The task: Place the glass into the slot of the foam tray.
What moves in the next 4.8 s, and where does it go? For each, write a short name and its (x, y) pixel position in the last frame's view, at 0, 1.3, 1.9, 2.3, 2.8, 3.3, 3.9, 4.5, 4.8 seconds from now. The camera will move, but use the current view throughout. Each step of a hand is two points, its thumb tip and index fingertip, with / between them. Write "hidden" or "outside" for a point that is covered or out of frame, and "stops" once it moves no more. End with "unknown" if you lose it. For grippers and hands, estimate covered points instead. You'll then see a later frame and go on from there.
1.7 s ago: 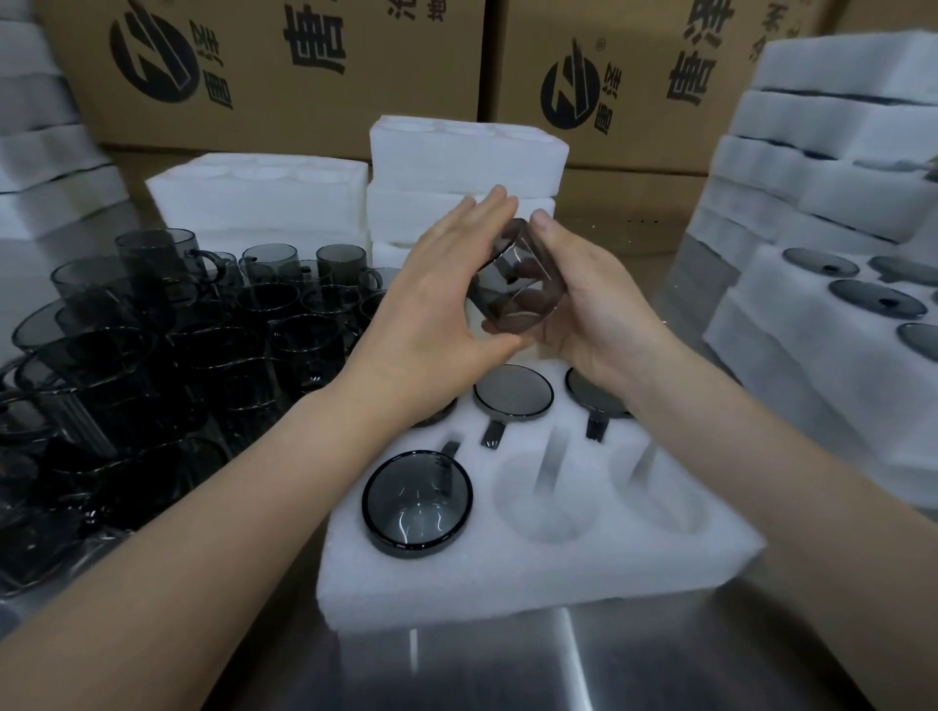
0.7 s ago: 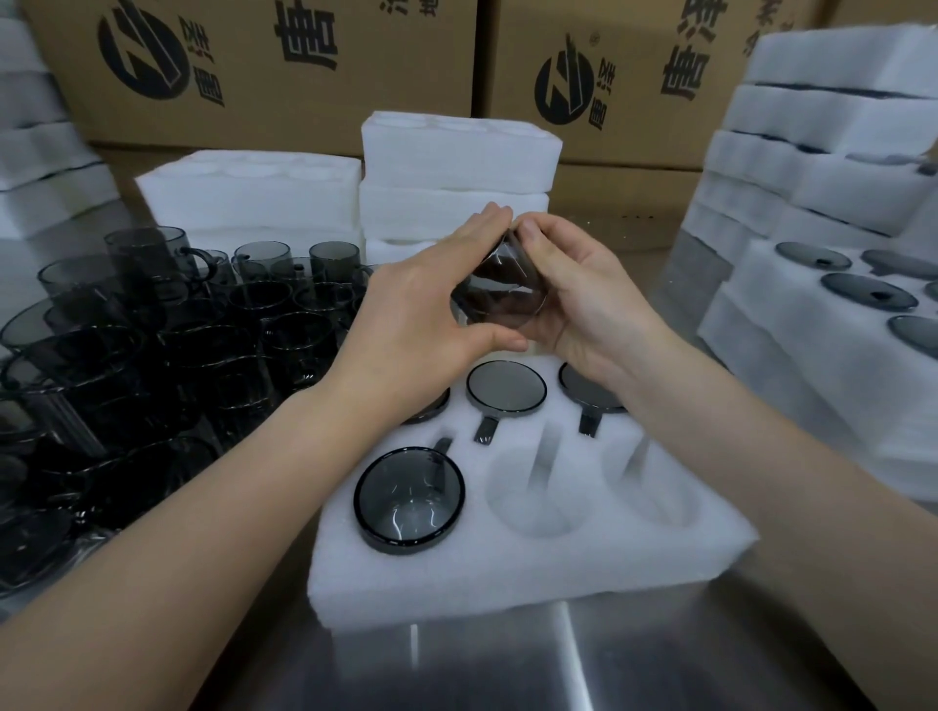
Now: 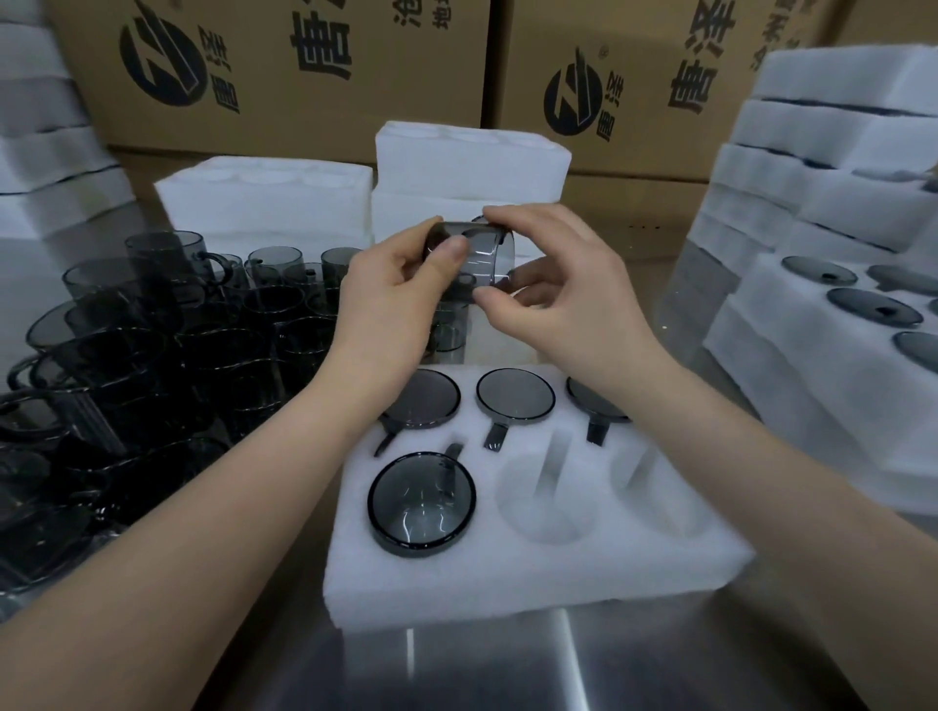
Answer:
smoky glass mug: (471, 258) (549, 475) (546, 484) (544, 489) (545, 495) (543, 494) (546, 493) (545, 496) (514, 488)
left hand: (461, 238)/(465, 253) (473, 280)/(469, 303) (511, 332)/(505, 350) (513, 336)/(506, 355) (514, 339)/(510, 355) (515, 344)/(509, 362) (514, 342)/(507, 358) (516, 345)/(511, 362) (513, 338)/(507, 356)
right hand: (478, 290)/(481, 212) (514, 545)/(454, 426) (506, 557)/(463, 445) (514, 576)/(462, 447) (555, 563)/(516, 467) (555, 552)/(515, 461) (547, 572)/(514, 394) (531, 549)/(468, 450) (568, 525)/(521, 408)

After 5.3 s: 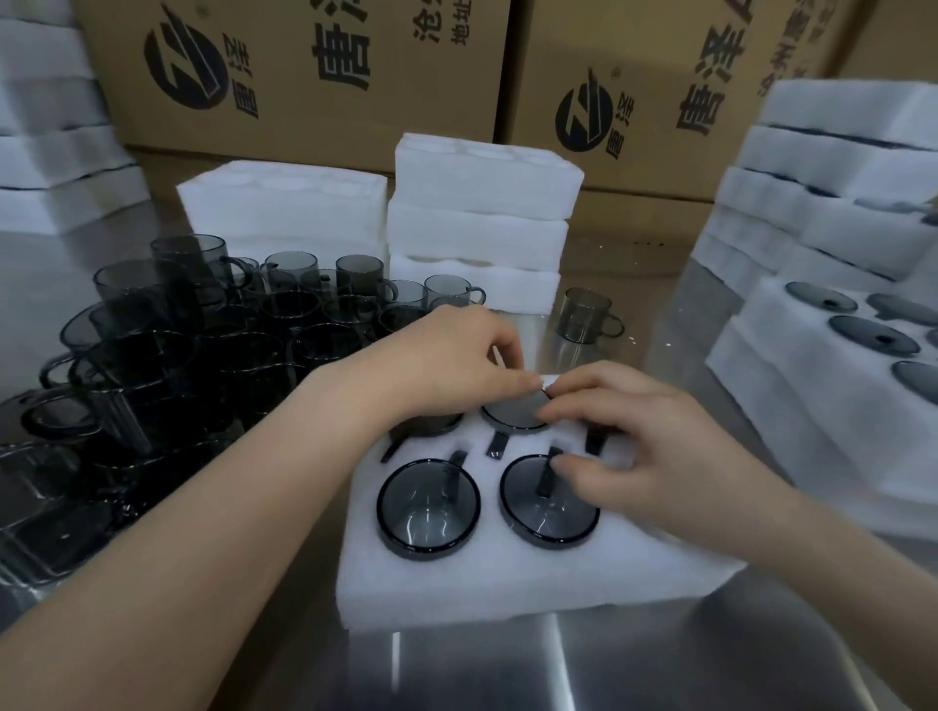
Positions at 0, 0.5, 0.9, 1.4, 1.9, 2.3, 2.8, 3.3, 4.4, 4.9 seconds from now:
smoky glass mug: (585, 315) (580, 315) (529, 281) (487, 279) (496, 292) (464, 274) (504, 299) (474, 235) (483, 267) (520, 288)
left hand: (544, 379)/(523, 379) (480, 384)/(514, 381) (536, 343)/(508, 260) (520, 331)/(506, 254) (522, 334)/(515, 260) (504, 306)/(482, 247) (537, 339)/(532, 275) (478, 222)/(472, 233) (501, 269)/(498, 241) (544, 304)/(521, 263)
right hand: (550, 461)/(530, 419) (582, 329)/(581, 303) (539, 276)/(541, 273) (471, 299)/(502, 254) (509, 244)/(516, 277) (478, 293)/(468, 253) (495, 245)/(526, 277) (511, 234)/(468, 243) (510, 257)/(500, 236) (566, 242)/(545, 274)

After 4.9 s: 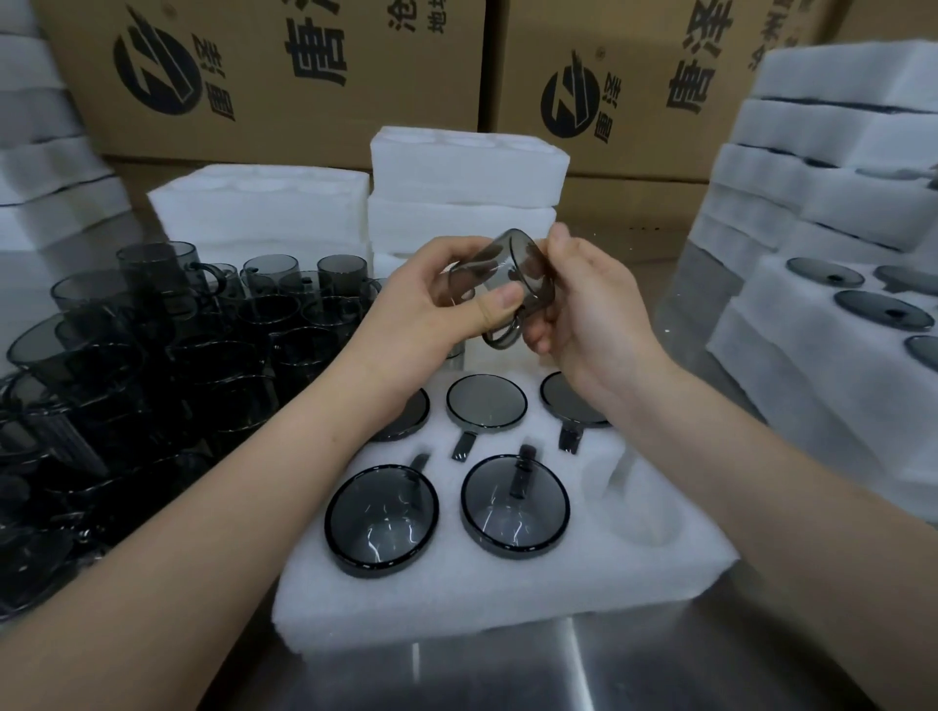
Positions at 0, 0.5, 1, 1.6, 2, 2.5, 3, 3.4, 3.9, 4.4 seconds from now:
smoky glass mug: (501, 279) (483, 254) (497, 281) (504, 271) (503, 283) (509, 271) (503, 281) (511, 281) (507, 291) (521, 310)
left hand: (525, 294)/(502, 253) (475, 228)/(493, 239) (525, 327)/(515, 248) (528, 332)/(496, 245) (542, 328)/(528, 232) (514, 330)/(513, 224) (523, 331)/(507, 217) (504, 337)/(547, 222) (536, 338)/(503, 198) (539, 354)/(546, 222)
right hand: (549, 228)/(528, 263) (492, 244)/(486, 226) (526, 235)/(517, 208) (539, 212)/(465, 245) (535, 226)/(483, 256) (544, 210)/(466, 246) (524, 226)/(475, 258) (525, 222)/(460, 248) (504, 248)/(505, 257) (508, 243)/(496, 238)

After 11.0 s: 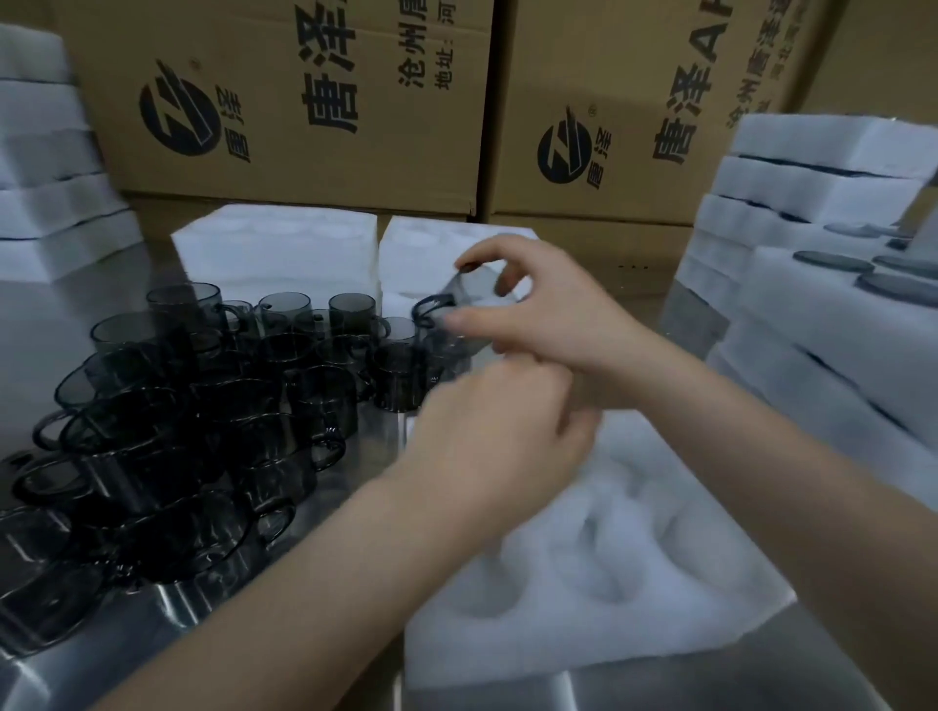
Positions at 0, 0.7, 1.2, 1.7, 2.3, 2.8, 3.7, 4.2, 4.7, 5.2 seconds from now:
smoky glass mug: (462, 311) (491, 344) (522, 341) (512, 341) (511, 325) (518, 352) (522, 337) (507, 339) (517, 342) (522, 340)
left hand: (592, 409)/(555, 419) (511, 393)/(487, 330) (550, 392)/(518, 322) (551, 384)/(512, 322) (544, 338)/(493, 277) (552, 398)/(527, 314) (536, 347)/(506, 293) (529, 340)/(488, 300) (560, 388)/(508, 308) (568, 370)/(553, 315)
right hand: (442, 311)/(454, 265) (486, 359)/(498, 327) (531, 300)/(537, 325) (493, 350)/(520, 320) (539, 291)/(492, 309) (540, 313)/(525, 315) (547, 302)/(564, 327) (534, 318)/(510, 372) (500, 344)/(504, 289) (537, 294)/(507, 279)

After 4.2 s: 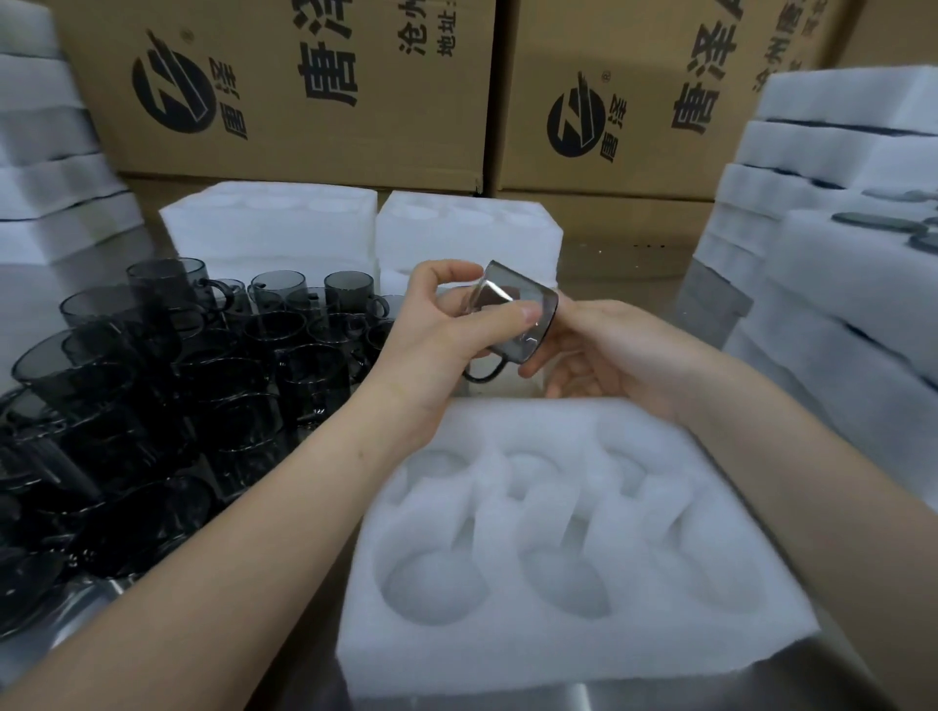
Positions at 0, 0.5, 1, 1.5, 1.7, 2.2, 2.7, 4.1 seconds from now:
smoky glass mug: (509, 312) (519, 316) (524, 312) (562, 312) (547, 311) (554, 338) (532, 305) (485, 301)
left hand: (531, 311)/(487, 269) (566, 365)/(511, 280) (575, 344)/(557, 283) (575, 366)/(570, 273) (553, 372)/(531, 239) (540, 378)/(564, 254) (570, 367)/(503, 233) (508, 287)/(483, 240)
right hand: (538, 290)/(513, 350) (500, 317)/(505, 258) (540, 261)/(507, 244) (558, 259)/(514, 263) (561, 250)/(496, 291) (540, 268)/(515, 300) (548, 255)/(512, 269) (538, 278)/(543, 316)

